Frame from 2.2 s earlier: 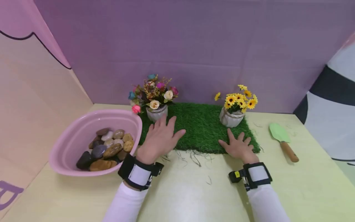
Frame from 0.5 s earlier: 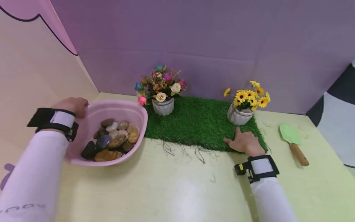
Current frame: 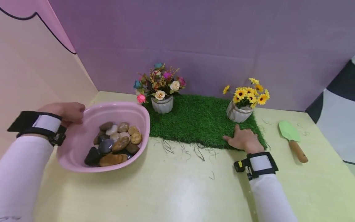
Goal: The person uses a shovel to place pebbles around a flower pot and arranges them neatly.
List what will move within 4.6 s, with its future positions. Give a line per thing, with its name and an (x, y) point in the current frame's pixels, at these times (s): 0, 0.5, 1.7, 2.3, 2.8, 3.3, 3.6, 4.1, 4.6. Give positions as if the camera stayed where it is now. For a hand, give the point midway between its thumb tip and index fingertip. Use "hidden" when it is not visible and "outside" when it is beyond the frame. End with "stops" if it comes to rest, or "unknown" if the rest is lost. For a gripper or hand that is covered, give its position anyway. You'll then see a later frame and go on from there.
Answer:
pink plastic basin: (104, 136) hidden (107, 138) (124, 150) (143, 158) (158, 158) (164, 158) (182, 157) (191, 157)
white oval pebble: (112, 129) hidden (113, 131) (129, 140) (144, 145) (155, 145) (161, 145) (174, 144) (181, 144)
round tan pebble: (123, 127) hidden (125, 129) (140, 137) (155, 142) (166, 143) (172, 143) (185, 142) (191, 142)

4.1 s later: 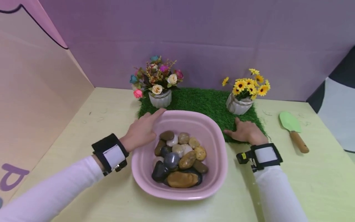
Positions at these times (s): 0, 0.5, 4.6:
pink plastic basin: (180, 154) (188, 154) (201, 149)
white oval pebble: (173, 140) (180, 139) (190, 136)
round tan pebble: (184, 138) (190, 137) (201, 134)
left hand: (161, 122) (168, 120) (146, 120)
right hand: (231, 124) (232, 124) (299, 130)

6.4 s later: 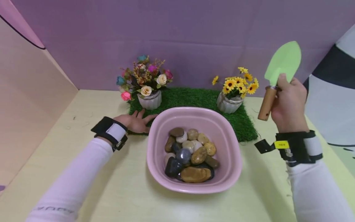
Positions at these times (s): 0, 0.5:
green shovel with wooden handle: (276, 80) (237, 86)
right hand: (281, 72) (242, 76)

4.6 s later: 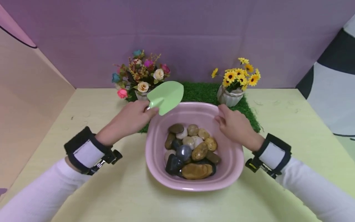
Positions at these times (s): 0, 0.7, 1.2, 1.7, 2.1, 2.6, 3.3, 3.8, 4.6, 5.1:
green shovel with wooden handle: (157, 103) (161, 107) (167, 113) (175, 108) (177, 107) (172, 109) (170, 121) (177, 122) (173, 126) (177, 127)
white oval pebble: (182, 133) (184, 133) (184, 133) (185, 133) (185, 133) (185, 133) (185, 133) (185, 133) (190, 131) (190, 132)
left hand: (154, 113) (158, 116) (159, 118) (167, 109) (164, 112) (158, 112) (160, 125) (166, 131) (164, 127) (170, 133)

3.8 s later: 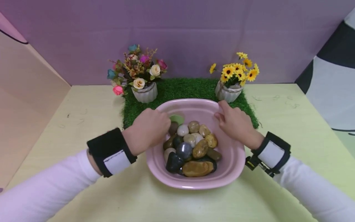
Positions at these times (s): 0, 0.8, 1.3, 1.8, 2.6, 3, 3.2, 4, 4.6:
green shovel with wooden handle: (174, 120) (170, 124) (174, 125) (179, 125) (186, 128) (187, 129) (188, 129) (192, 133) (196, 144)
white oval pebble: (183, 130) (187, 129) (187, 129) (195, 130) (201, 133) (201, 132) (201, 133) (204, 143) (208, 149)
round tan pebble: (194, 126) (194, 126) (194, 126) (205, 126) (208, 127) (209, 127) (208, 127) (217, 139) (225, 150)
left hand: (163, 129) (161, 125) (167, 130) (171, 131) (180, 137) (180, 133) (181, 132) (186, 137) (192, 141)

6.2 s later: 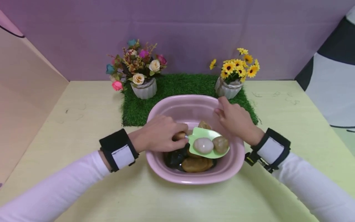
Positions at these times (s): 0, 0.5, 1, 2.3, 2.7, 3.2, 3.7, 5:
green shovel with wooden handle: (193, 139) (190, 136) (179, 118) (136, 94) (132, 99) (127, 105) (123, 107) (124, 110)
white oval pebble: (204, 146) (200, 141) (189, 122) (145, 93) (141, 99) (136, 104) (131, 106) (134, 109)
round tan pebble: (220, 144) (218, 140) (208, 119) (159, 87) (154, 94) (150, 99) (143, 101) (145, 105)
left hand: (185, 140) (186, 135) (172, 119) (131, 95) (128, 100) (124, 106) (120, 108) (121, 112)

